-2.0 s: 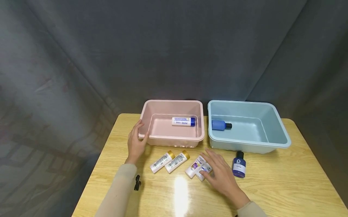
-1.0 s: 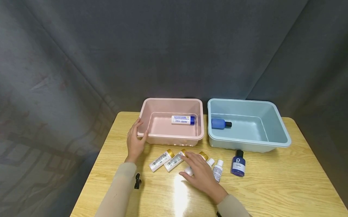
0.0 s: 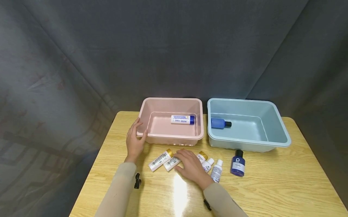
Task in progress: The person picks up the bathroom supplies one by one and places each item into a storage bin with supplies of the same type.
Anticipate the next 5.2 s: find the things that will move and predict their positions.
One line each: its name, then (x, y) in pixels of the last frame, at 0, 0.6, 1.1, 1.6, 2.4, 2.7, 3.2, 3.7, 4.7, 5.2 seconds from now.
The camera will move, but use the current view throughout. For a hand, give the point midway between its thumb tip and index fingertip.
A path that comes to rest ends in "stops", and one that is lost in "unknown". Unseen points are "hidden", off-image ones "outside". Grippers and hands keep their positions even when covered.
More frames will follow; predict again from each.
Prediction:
white lotion bottle with gold cap: (175, 162) (175, 161) (175, 161) (175, 162) (175, 163) (176, 163) (176, 163) (176, 161) (174, 148) (172, 141)
right hand: (176, 163) (174, 163) (175, 164) (175, 165) (175, 166) (175, 166) (176, 165) (177, 163) (175, 148) (174, 140)

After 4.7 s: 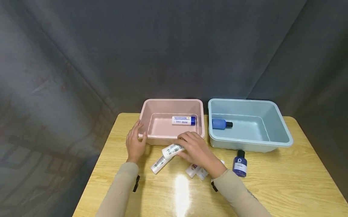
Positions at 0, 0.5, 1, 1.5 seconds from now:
white lotion bottle with gold cap: (175, 149) (174, 142) (176, 132) (178, 127)
right hand: (176, 150) (175, 141) (177, 132) (179, 128)

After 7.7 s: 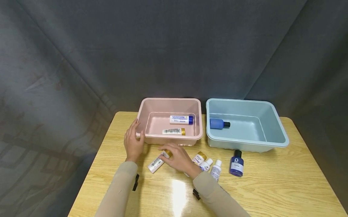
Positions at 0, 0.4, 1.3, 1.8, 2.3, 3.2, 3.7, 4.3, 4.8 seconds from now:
right hand: (160, 155) (161, 157) (159, 159) (157, 161) stops

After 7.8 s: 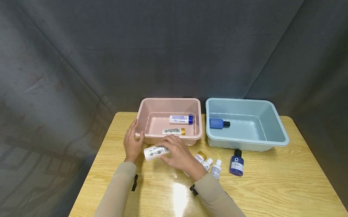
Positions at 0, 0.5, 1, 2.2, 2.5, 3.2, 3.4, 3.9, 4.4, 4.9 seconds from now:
white lotion bottle with gold cap: (158, 151) (160, 146) (162, 141) (170, 133) (173, 131) (179, 129) (179, 129) (180, 129) (183, 133) (183, 133)
right hand: (158, 152) (160, 147) (162, 142) (170, 134) (172, 132) (178, 131) (179, 130) stops

